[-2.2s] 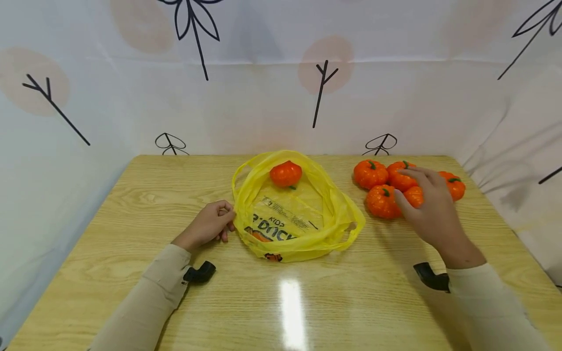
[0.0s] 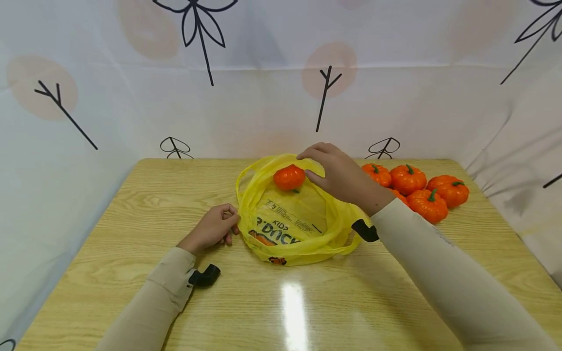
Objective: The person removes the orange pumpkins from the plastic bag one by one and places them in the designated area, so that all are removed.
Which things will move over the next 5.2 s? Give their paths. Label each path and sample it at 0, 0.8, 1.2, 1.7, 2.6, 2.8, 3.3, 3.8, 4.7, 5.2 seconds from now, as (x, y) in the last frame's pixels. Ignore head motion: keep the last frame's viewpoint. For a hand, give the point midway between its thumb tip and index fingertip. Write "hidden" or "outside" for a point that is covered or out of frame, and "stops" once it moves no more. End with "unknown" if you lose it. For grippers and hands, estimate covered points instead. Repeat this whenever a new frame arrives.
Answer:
right hand: (309, 169) (295, 176) (295, 177) (294, 177) (292, 181) (292, 181) (294, 181) (298, 182) (299, 173) (301, 170)

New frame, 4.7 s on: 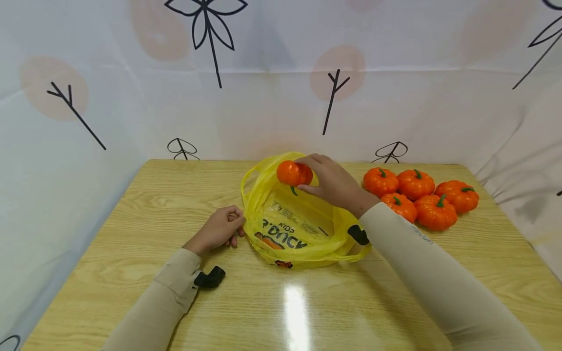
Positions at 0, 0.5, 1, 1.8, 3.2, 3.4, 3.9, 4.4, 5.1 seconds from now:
small orange toy pumpkin: (294, 174) (296, 170) (305, 176) (325, 184) (361, 198) (366, 203) (378, 219) (386, 234) (394, 243)
right hand: (305, 176) (308, 174) (319, 179) (341, 188) (380, 197) (385, 202) (396, 215) (403, 225) (413, 230)

